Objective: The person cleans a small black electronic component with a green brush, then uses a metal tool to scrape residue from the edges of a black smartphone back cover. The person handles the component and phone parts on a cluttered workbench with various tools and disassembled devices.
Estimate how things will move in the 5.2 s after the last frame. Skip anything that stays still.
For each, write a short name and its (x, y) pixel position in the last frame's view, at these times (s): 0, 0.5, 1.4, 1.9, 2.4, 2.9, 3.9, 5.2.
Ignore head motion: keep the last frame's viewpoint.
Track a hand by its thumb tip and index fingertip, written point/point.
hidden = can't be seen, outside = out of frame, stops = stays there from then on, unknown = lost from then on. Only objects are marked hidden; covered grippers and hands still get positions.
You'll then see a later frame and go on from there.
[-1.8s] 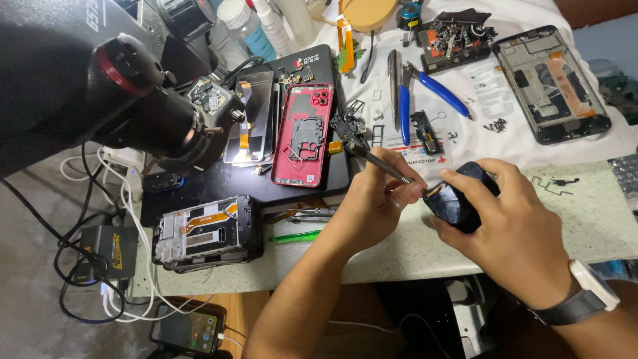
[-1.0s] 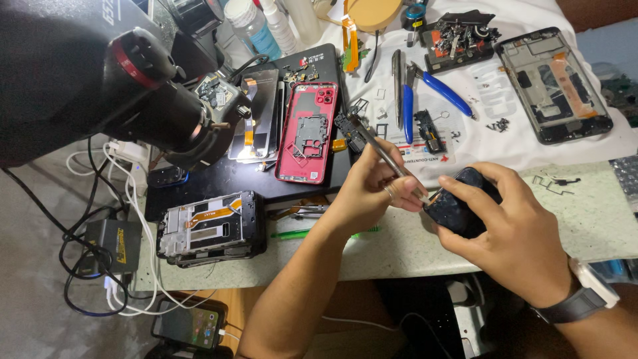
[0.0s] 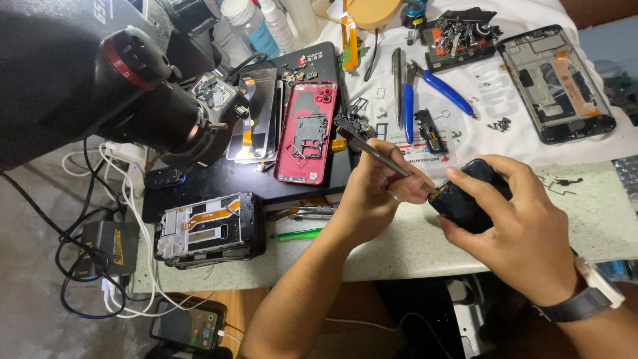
black smartphone body: (469, 197) (467, 198) (465, 200) (470, 201) (469, 202) (467, 205) (461, 204) (457, 219)
dark knurled metal scraper: (381, 158) (379, 155) (383, 155) (385, 154) (386, 156) (389, 158) (383, 155) (384, 170)
left hand: (416, 180)/(398, 161) (409, 177)/(395, 159) (412, 179)/(400, 162) (411, 175)/(399, 159) (414, 178)/(401, 162) (415, 184)/(405, 167) (409, 171)/(400, 161) (422, 174)/(414, 164)
right hand: (444, 223)/(451, 170) (447, 223)/(447, 176) (448, 224)/(442, 181) (447, 227)/(443, 183) (449, 226)/(443, 185) (447, 230)/(438, 183) (439, 230)/(430, 184) (456, 183)/(479, 155)

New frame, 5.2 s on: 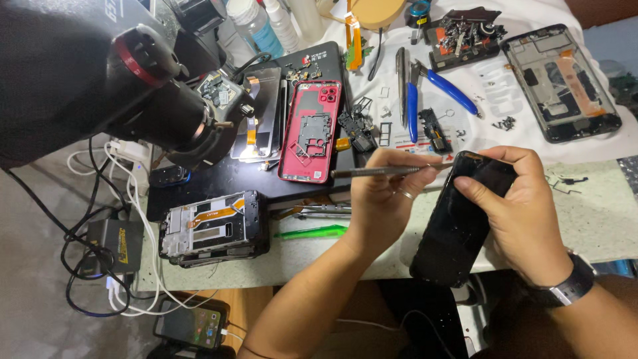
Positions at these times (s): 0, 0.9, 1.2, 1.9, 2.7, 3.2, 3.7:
black smartphone body: (462, 219) (459, 220) (459, 221) (460, 222) (455, 225) (455, 225) (451, 227)
dark knurled metal scraper: (389, 171) (395, 182) (399, 189) (402, 191) (390, 180) (394, 188) (382, 172)
left hand: (427, 174)/(419, 164) (438, 178)/(427, 170) (445, 177)/(432, 172) (448, 179)/(435, 173) (437, 178)/(426, 171) (437, 181)/(423, 175) (422, 174)/(411, 168)
right hand: (460, 183)/(483, 156) (527, 159)/(492, 162) (512, 165)/(494, 165) (513, 168)/(498, 167) (509, 169)/(498, 170) stops

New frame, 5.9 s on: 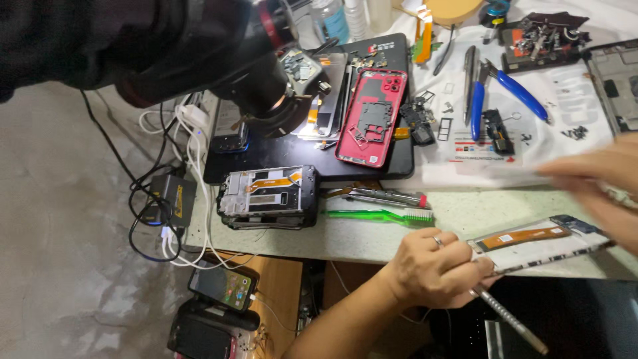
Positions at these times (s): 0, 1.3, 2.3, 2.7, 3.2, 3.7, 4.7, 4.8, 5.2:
black smartphone body: (533, 246) hidden (468, 198) (475, 199) (468, 189) stops
dark knurled metal scraper: (503, 314) (486, 304) (398, 190) (408, 186) stops
long silver metal blade tool: hidden hidden (605, 200) (576, 197) outside (634, 194) (631, 220) (631, 222) (629, 226)
left hand: (494, 272)/(484, 266) (480, 267)/(476, 261) (423, 207)/(408, 189) (430, 201)/(415, 180) stops
right hand: (525, 194)/(532, 182) (401, 184)/(409, 177) (555, 193)/(551, 181) (536, 212)/(555, 196) outside (605, 193)/(597, 186) (580, 200)/(586, 202) (580, 201)/(587, 199) (574, 197)/(591, 196)

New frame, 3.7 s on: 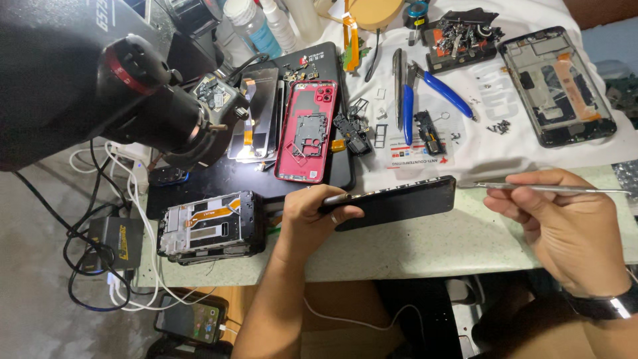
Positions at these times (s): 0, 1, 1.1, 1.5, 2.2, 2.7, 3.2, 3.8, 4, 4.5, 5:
dark knurled metal scraper: (337, 199) (335, 199) (335, 200) (338, 203) (337, 212) (336, 207) (338, 209) (337, 214) (338, 214) (337, 216) (329, 194)
long silver metal blade tool: (543, 187) (540, 214) (539, 217) (535, 223) (545, 202) (543, 185) (548, 179) (541, 192) (540, 193) (539, 192) (543, 200)
left hand: (361, 212)/(345, 198) (362, 212)/(343, 198) (362, 212)/(344, 199) (362, 213)/(345, 199) (367, 217)/(349, 203) (368, 212)/(352, 196) (365, 216)/(351, 200) (365, 219)/(349, 204) (365, 219)/(349, 204) (366, 220)/(349, 204) (350, 216)/(332, 190)
right hand: (520, 190)/(513, 183) (497, 200)/(502, 201) (496, 201)/(502, 199) (488, 199)/(502, 197) (499, 196)/(512, 191) (503, 185)/(512, 183) (511, 184)/(515, 183) (506, 195)/(513, 187) (503, 192)/(510, 188) (507, 191)/(505, 192) (506, 199)/(507, 197)

